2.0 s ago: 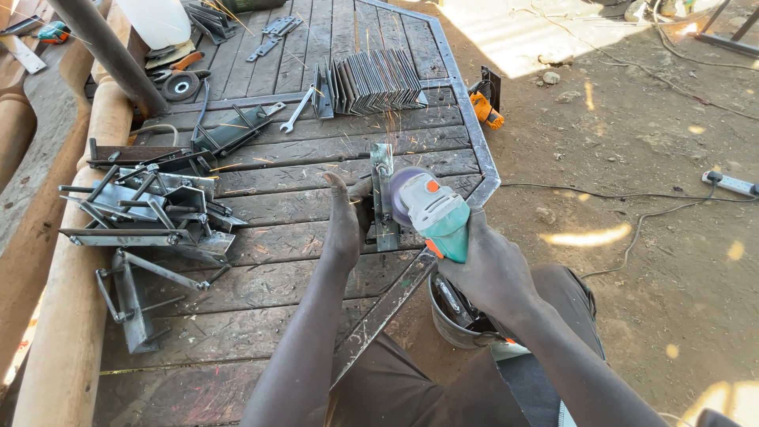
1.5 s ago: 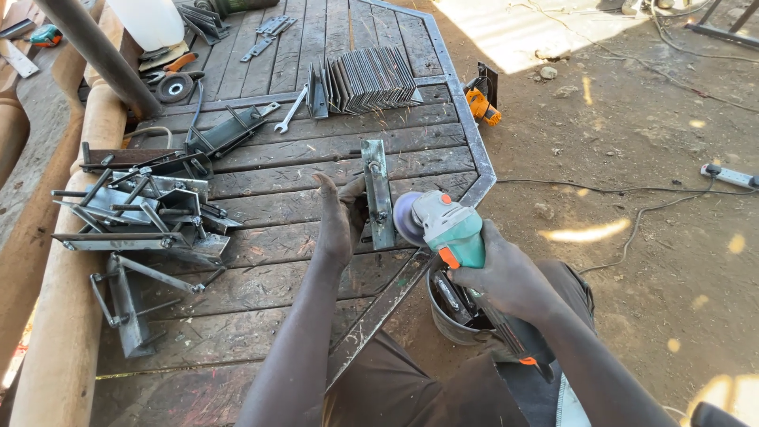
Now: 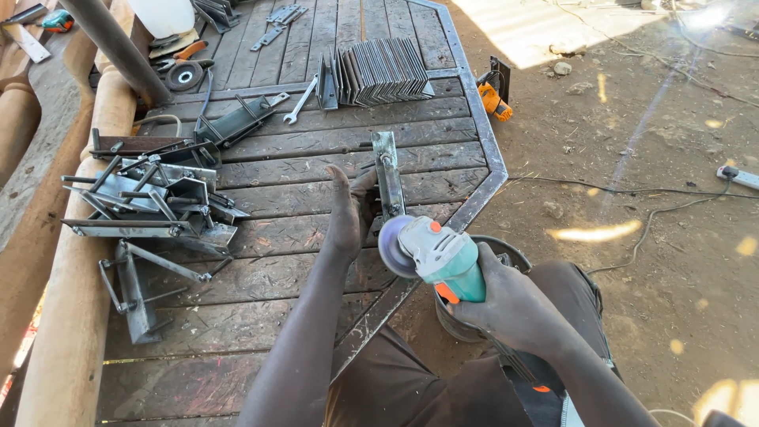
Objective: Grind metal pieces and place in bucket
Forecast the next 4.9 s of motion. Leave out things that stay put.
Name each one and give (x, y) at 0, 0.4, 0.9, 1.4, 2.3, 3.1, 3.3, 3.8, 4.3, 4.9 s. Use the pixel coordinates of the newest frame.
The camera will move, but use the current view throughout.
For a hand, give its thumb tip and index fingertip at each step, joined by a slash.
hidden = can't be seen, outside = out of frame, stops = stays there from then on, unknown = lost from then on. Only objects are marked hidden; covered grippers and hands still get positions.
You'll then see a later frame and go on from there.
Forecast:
teal and grey angle grinder: (451, 266) (454, 266) (537, 288) (540, 305) (509, 296) (495, 310) (492, 306) (516, 293) (526, 308) (539, 324)
steel angle bracket with bolts: (388, 184) (385, 185) (340, 200) (349, 227) (409, 354) (407, 362) (407, 356) (413, 350) (419, 313) (434, 333)
left hand: (327, 173)/(383, 165) (326, 173)/(387, 167) (325, 193)/(323, 198) (333, 245)/(348, 182) (379, 301)/(400, 329) (371, 308)/(408, 326) (373, 305)/(404, 312) (380, 305)/(401, 332) (406, 317)/(404, 316) (420, 343)/(422, 341)
right hand: (451, 308)/(462, 261) (454, 308)/(475, 272) (513, 307)/(519, 269) (533, 306)/(512, 287) (504, 354)/(537, 305) (499, 367)/(531, 323) (493, 366)/(521, 312) (506, 349)/(532, 302) (530, 371)/(559, 318) (540, 385)/(573, 329)

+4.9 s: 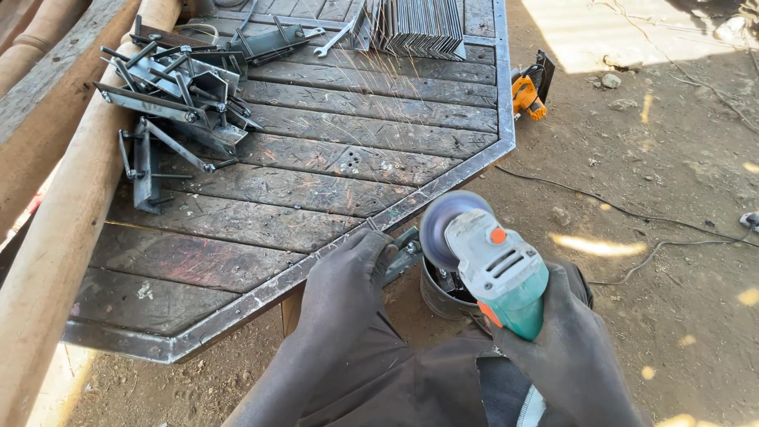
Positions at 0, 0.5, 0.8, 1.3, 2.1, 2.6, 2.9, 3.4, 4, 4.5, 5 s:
teal and grey angle grinder: (500, 273) (536, 284) (527, 299) (519, 305) (549, 299) (523, 300) (512, 297) (509, 297) (491, 324) (497, 312) (532, 281)
steel angle bracket with bolts: (400, 255) (389, 275) (419, 294) (428, 308) (413, 294) (438, 312) (432, 315) (433, 321) (413, 295) (415, 293) (438, 327)
left hand: (385, 260)/(387, 260) (394, 302)/(390, 269) (413, 315)/(413, 299) (419, 331)/(424, 311) (392, 249)/(417, 271) (426, 253)/(440, 281) (421, 255)/(438, 282) (422, 260)/(443, 279) (395, 250)/(415, 257) (396, 249)/(420, 255) (422, 265)/(443, 295)
right hand: (485, 324)/(531, 284) (522, 343)/(561, 302) (527, 354)/(567, 303) (527, 357)/(559, 294) (526, 351)/(555, 297) (513, 353)/(549, 318) (504, 346)/(536, 314) (503, 348)/(535, 310) (505, 379)/(520, 325) (511, 377)/(525, 320) (523, 334)/(555, 303)

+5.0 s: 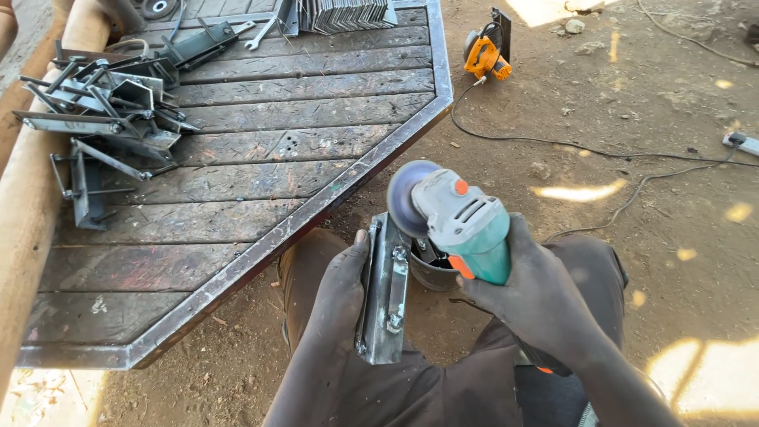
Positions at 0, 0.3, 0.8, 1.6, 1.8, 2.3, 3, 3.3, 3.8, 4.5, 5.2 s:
teal and grey angle grinder: (467, 225) (452, 247) (440, 278) (453, 320) (453, 323) (452, 333) (456, 334) (462, 324) (460, 281) (454, 291) (475, 265)
steel angle bracket with bolts: (384, 288) (366, 269) (347, 254) (337, 240) (336, 240) (340, 243) (348, 246) (351, 257) (368, 268) (361, 267) (244, 207)
left hand: (360, 231)/(385, 256) (337, 224)/(369, 234) (309, 214)/(343, 219) (296, 203)/(327, 199) (296, 204)/(324, 202) (300, 203)/(329, 205) (315, 211)/(341, 207) (316, 216)/(344, 216) (337, 223)/(365, 222) (325, 222)/(355, 223) (214, 206)/(230, 208)
right hand: (463, 280)/(494, 244) (455, 303)/(480, 260) (448, 333)/(467, 281) (467, 385)/(453, 301) (465, 385)/(459, 311) (465, 393)/(466, 333) (470, 400)/(468, 339) (476, 383)/(467, 306) (470, 341)/(500, 295) (469, 344)/(489, 295) (470, 319)/(494, 270)

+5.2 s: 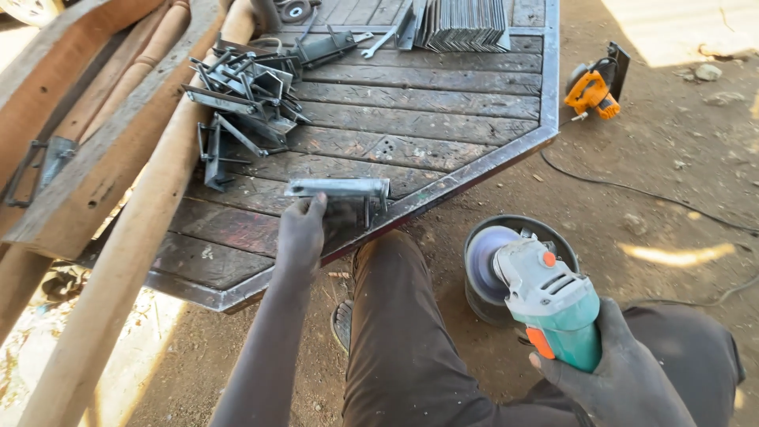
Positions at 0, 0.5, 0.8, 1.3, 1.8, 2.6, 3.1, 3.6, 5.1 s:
teal and grey angle grinder: (553, 301) (562, 301) (554, 297) (494, 227) (462, 175) (455, 180) (452, 187) (457, 212) (691, 286)
steel angle bracket with bolts: (339, 196) (353, 185) (354, 201) (338, 188) (367, 169) (382, 161) (375, 146) (354, 136) (518, 281)
left hand: (315, 189)/(327, 194) (363, 175)/(343, 149) (357, 207)/(334, 192) (351, 171)/(345, 183) (306, 132)/(359, 152) (305, 161)/(338, 154) (290, 142)/(375, 126) (275, 146)/(353, 124) (510, 268)/(508, 268)
right hand: (537, 354)/(573, 312) (548, 297)/(534, 282) (540, 292)/(527, 276) (471, 232)/(484, 217) (439, 202)/(473, 177) (445, 220)/(484, 190) (451, 227)/(489, 199) (451, 254)/(485, 221) (685, 272)/(675, 271)

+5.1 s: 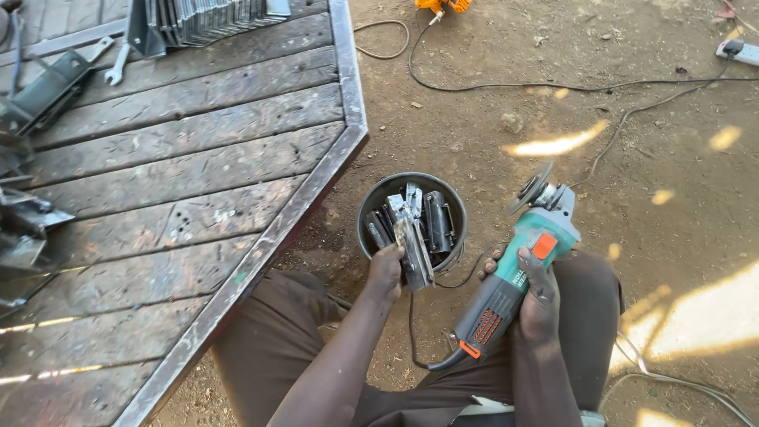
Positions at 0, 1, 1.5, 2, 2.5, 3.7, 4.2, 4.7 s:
teal and grey angle grinder: (528, 259) hidden hidden (429, 248) (418, 266) (304, 325) (319, 283) (315, 304)
steel angle bracket with bolts: (412, 249) (349, 275) stops
steel angle bracket with bolts: outside outside outside (10, 381) (87, 319) (160, 297) (200, 312) (217, 303)
left hand: (398, 245)/(398, 241) outside outside (22, 368)/(22, 366) (52, 294)/(89, 272) (128, 251)/(158, 254) (161, 252)/(200, 256) (182, 248)/(213, 248)

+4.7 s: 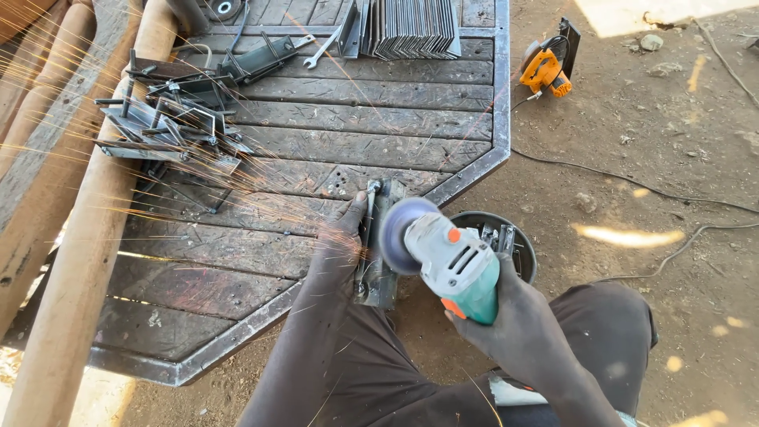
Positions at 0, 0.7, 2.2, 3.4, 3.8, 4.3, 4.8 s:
teal and grey angle grinder: (458, 268) (468, 262) (477, 277) (459, 318) (460, 317) (459, 328) (462, 330)
steel angle bracket with bolts: (378, 243) (374, 238) (351, 232) (361, 230) (366, 231) stops
left hand: (360, 195)/(381, 202) (351, 199)/(374, 206) (310, 195)/(332, 190) (328, 188)/(346, 186) (333, 189)/(351, 191) (331, 189)/(352, 196) (332, 191)/(356, 198)
right hand: (450, 308)/(482, 260) (450, 310)/(476, 262) (458, 330)/(477, 282) (457, 375)/(453, 292) (458, 380)/(447, 298) (457, 387)/(446, 306) (459, 391)/(446, 304)

